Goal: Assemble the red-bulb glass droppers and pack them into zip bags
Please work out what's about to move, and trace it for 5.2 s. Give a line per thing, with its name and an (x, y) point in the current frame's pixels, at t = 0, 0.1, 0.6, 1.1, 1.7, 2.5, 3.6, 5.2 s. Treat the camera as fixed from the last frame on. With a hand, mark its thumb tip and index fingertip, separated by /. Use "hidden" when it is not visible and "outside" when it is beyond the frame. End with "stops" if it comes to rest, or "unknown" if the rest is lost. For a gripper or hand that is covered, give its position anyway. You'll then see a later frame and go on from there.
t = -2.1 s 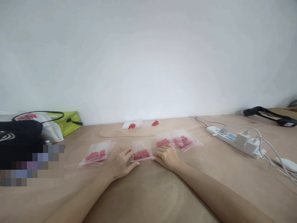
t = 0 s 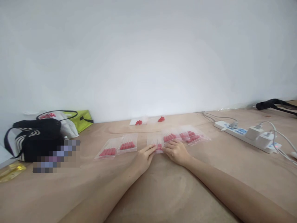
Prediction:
zip bag of red-bulb droppers: (155, 144) (155, 144) (155, 144) (154, 144) (153, 142) (153, 143) (150, 146) (132, 142)
left hand: (153, 152)/(157, 148) (150, 152)/(154, 150) (147, 152)/(150, 153) (156, 151)/(159, 151) (157, 151)/(160, 151) (150, 148)/(152, 149) (149, 145)/(146, 141) unknown

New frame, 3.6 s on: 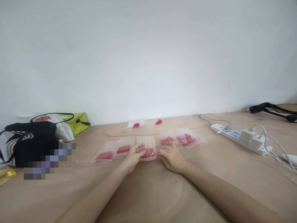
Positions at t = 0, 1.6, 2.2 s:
zip bag of red-bulb droppers: (147, 149) (129, 145) (129, 145)
zip bag of red-bulb droppers: (105, 153) hidden (155, 152)

